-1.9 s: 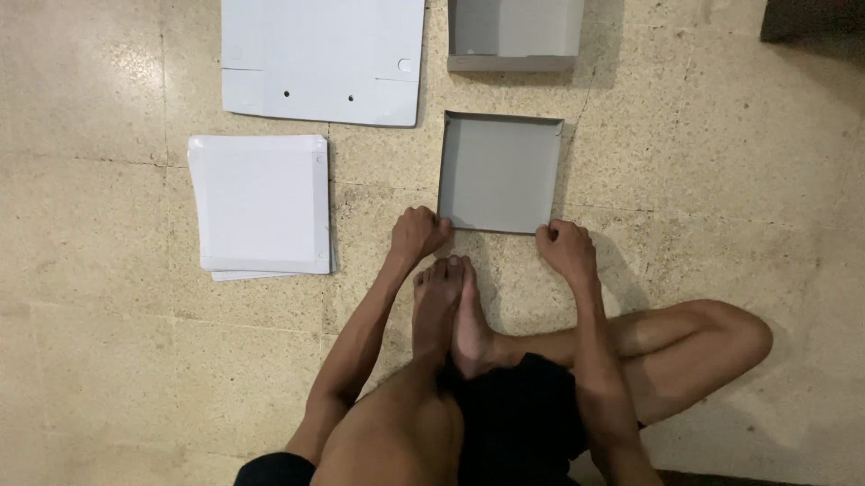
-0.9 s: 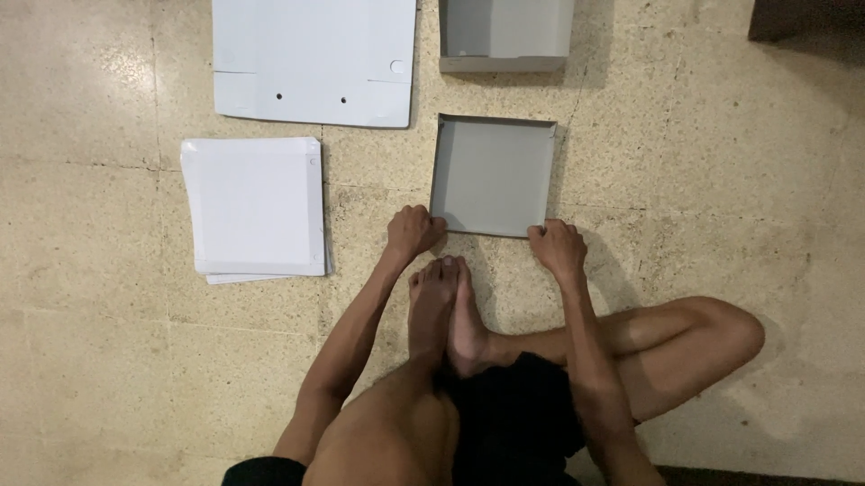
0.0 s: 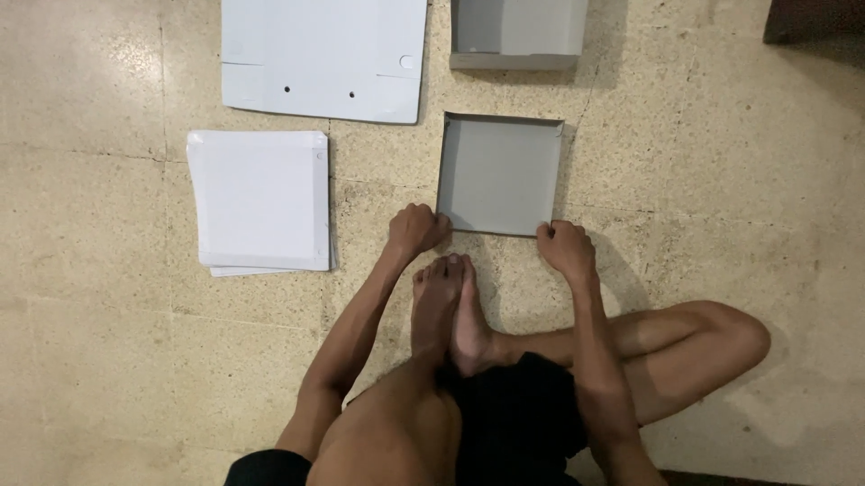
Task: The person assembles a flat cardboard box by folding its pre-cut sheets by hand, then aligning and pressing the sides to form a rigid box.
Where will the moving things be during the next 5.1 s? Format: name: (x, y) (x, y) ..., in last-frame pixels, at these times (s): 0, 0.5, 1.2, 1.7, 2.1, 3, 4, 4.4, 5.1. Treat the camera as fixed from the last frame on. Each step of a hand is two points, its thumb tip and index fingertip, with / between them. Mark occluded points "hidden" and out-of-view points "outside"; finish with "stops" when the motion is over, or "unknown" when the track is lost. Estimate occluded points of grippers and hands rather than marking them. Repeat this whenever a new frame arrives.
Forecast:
shallow white cardboard lid with grey inside: (500, 174) (500, 177) (499, 179) (499, 176) (497, 177) (495, 154) (500, 159) (507, 170) (507, 171)
left hand: (439, 219)/(426, 236) (436, 222)/(428, 235) (436, 223)/(429, 236) (435, 222)/(428, 233) (433, 222)/(424, 236) (448, 195)/(439, 185) (451, 219)/(457, 219) (448, 224)/(450, 226) (450, 228)/(449, 224)
right hand: (546, 229)/(550, 251) (547, 233)/(547, 252) (545, 234)/(547, 252) (545, 234)/(546, 251) (545, 233)/(545, 251) (506, 233)/(503, 255) (543, 224)/(543, 214) (540, 239)/(541, 234) (543, 238)/(541, 238)

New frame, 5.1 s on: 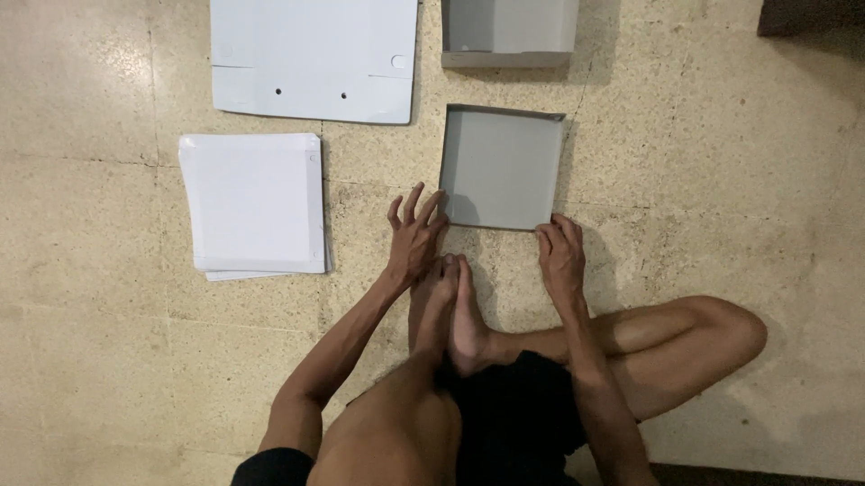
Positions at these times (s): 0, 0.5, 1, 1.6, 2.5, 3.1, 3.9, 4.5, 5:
shallow white cardboard lid with grey inside: (501, 166) (501, 166) (503, 167) (509, 163) (509, 187) (503, 194) (495, 190) stops
left hand: (445, 224)/(444, 221) (445, 225)/(445, 221) (449, 231)/(444, 220) (441, 211)/(433, 192) (446, 199)/(439, 182) (440, 233)/(430, 240) (425, 231)/(428, 246) (436, 234)/(428, 246) (426, 224)/(428, 243)
right hand: (539, 232)/(537, 232) (538, 232)/(537, 231) (542, 232)/(538, 231) (538, 236)/(536, 230) (546, 231)/(569, 215) (544, 248)/(548, 262) (539, 246)/(542, 264) stops

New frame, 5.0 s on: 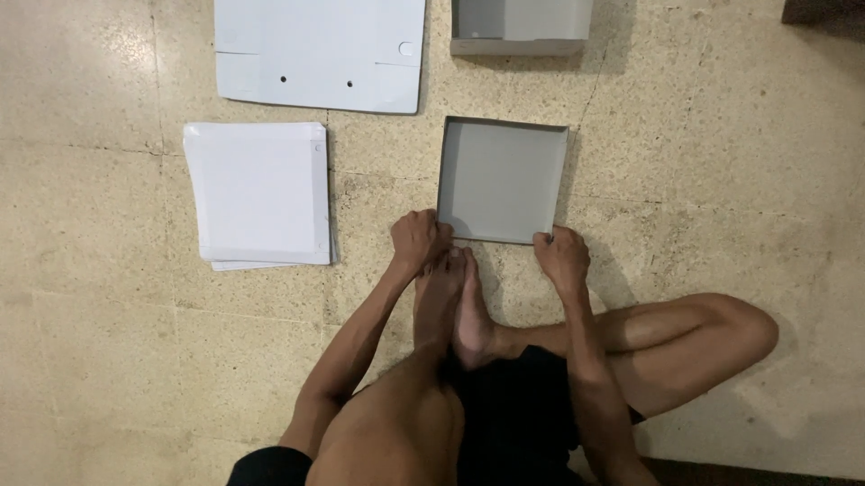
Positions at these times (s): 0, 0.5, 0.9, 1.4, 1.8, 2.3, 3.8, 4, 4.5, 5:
shallow white cardboard lid with grey inside: (503, 181) (504, 178) (504, 176) (502, 176) (508, 174) (505, 174) (503, 164) stops
left hand: (430, 217)/(431, 236) (432, 220)/(434, 235) (438, 226)/(433, 237) (431, 221)/(433, 235) (447, 218)/(433, 233) (445, 229)/(445, 215) (457, 231)/(442, 194) (453, 225)/(446, 204) (448, 222)/(445, 206) (446, 205)/(437, 200)
right hand: (547, 237)/(546, 255) (548, 235)/(545, 250) (548, 234)/(550, 252) (549, 234)/(544, 251) (551, 227)/(555, 247) (547, 239)/(550, 223) (546, 231)/(557, 209) (546, 229)/(555, 210) (548, 224)/(553, 211) (558, 212)/(561, 206)

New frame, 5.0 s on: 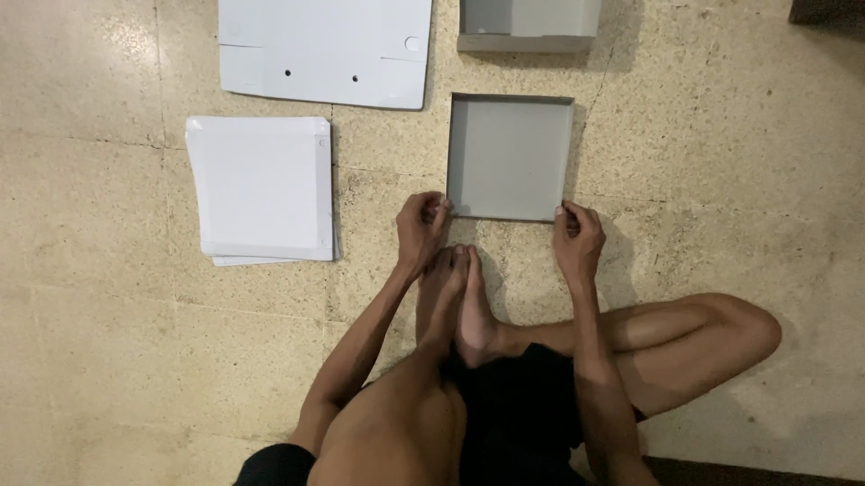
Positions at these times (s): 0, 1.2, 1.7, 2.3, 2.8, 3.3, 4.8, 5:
shallow white cardboard lid with grey inside: (511, 158) (534, 160) (542, 178) (576, 196) (576, 234) stops
deep cardboard box base: (527, 20) (527, 20) (527, 20) (527, 20) (521, 18) (513, 91) (517, 73) (512, 84)
left hand: (448, 201)/(439, 196) (461, 217)/(458, 193) (480, 220)/(473, 197) (446, 125)/(439, 108) (475, 68)/(451, 20) (451, 159)/(458, 133) (456, 109)/(447, 94) (449, 116)/(438, 100)
right hand: (561, 210)/(564, 204) (583, 214)/(561, 205) (627, 209)/(599, 204) (640, 199)/(653, 192) (563, 79)/(585, 31) (564, 156)/(562, 138) (541, 188)/(553, 164) (553, 174)/(590, 141)

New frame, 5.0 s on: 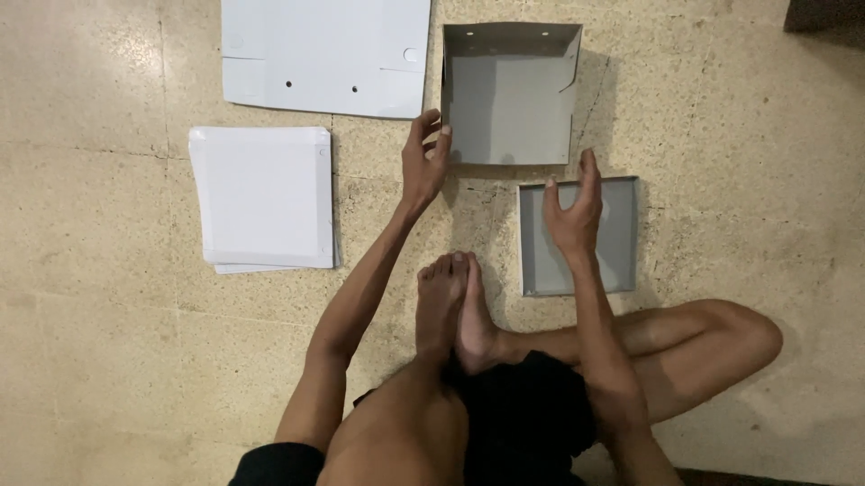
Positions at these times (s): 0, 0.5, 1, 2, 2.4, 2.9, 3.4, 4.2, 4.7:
shallow white cardboard lid with grey inside: (578, 236) (578, 236) (578, 236) (578, 236) (578, 236) (578, 236) (588, 256) (629, 302) (743, 317)
deep cardboard box base: (511, 94) (513, 101) (516, 97) (512, 107) (522, 109) (518, 107) (519, 113) (509, 150) (513, 93)
left hand: (449, 126)/(438, 111) (450, 164)/(452, 134) (448, 158)/(450, 132) (449, 131)/(443, 120) (455, 171)/(459, 135) (454, 166)/(432, 139) (456, 171)/(448, 146) (446, 200)/(438, 171) (553, 313)/(573, 265)
right hand: (552, 182)/(588, 149) (555, 165)/(559, 144) (561, 165)/(563, 147) (551, 186)/(590, 163) (559, 176)/(570, 151) (572, 191)/(601, 164) (630, 250)/(640, 246) (667, 287)/(667, 274) (670, 287)/(703, 281)

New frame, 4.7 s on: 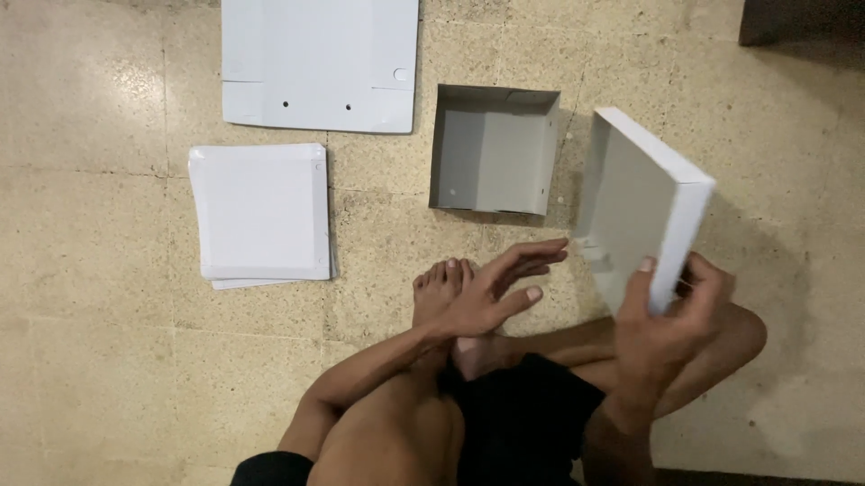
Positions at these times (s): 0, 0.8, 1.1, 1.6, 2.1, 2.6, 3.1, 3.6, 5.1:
shallow white cardboard lid with grey inside: (641, 209) (490, 199) (495, 170) (493, 132) (494, 147) (495, 150) (494, 150) (499, 151) (502, 153)
left hand: (539, 297)/(555, 251) (442, 210)/(428, 188) (442, 165)/(423, 153) (442, 118)/(427, 121) (441, 169)/(429, 172) (444, 191)/(431, 195) (443, 191)/(431, 193) (445, 195)/(434, 198) (450, 204)/(437, 205)
right hand: (647, 265)/(676, 257) (561, 221)/(582, 206) (558, 200)/(563, 188) (550, 164)/(559, 152) (547, 186)/(550, 184) (547, 195)/(542, 204) (545, 202)/(542, 215) (549, 207)/(545, 217) (550, 209)/(549, 224)

